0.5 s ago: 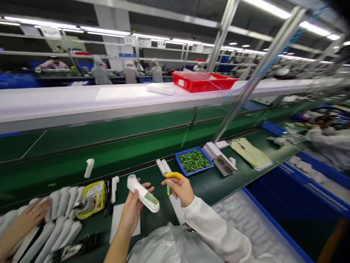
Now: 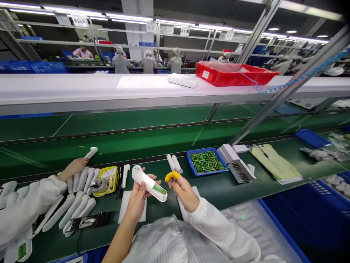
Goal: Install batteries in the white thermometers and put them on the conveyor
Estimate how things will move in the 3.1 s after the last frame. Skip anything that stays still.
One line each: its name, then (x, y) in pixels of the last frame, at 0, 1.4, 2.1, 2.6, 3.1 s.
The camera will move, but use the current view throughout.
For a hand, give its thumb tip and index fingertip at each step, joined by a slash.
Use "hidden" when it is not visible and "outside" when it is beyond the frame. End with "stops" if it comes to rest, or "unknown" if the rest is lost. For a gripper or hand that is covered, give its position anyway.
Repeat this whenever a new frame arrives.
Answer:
right hand: (168, 180)/(166, 181) (159, 197)/(159, 187) (167, 184)/(166, 185) unknown

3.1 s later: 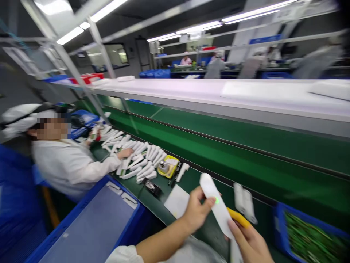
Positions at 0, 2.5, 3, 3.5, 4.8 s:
white thermometer: (217, 205) (203, 148) stops
white thermometer: (239, 197) (239, 197) (239, 197) (238, 197) (227, 204)
left hand: (216, 197)/(218, 193) (234, 179)/(232, 168) (244, 231)/(248, 217) (243, 220)/(242, 211) (230, 181)/(237, 183)

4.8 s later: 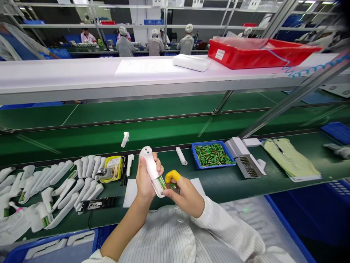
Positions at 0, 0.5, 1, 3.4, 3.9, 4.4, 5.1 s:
white thermometer: (153, 172) (151, 166) (154, 165) hidden (131, 131) stops
white thermometer: (181, 156) (181, 156) (181, 156) hidden (158, 160) (155, 163) (158, 161)
pair of green batteries: (167, 185) (172, 174) (165, 173) hidden hidden hidden hidden
pair of green batteries: hidden hidden hidden hidden (176, 162) (160, 179) (166, 164)
left hand: (144, 154)/(152, 152) (141, 153)/(147, 152) (146, 153)/(145, 149) unknown
right hand: (160, 190)/(165, 186) (173, 173)/(173, 171) (162, 180)/(161, 168) (206, 149)/(204, 151) (184, 162)/(178, 164) (156, 185)/(159, 183) (165, 165)/(165, 162)

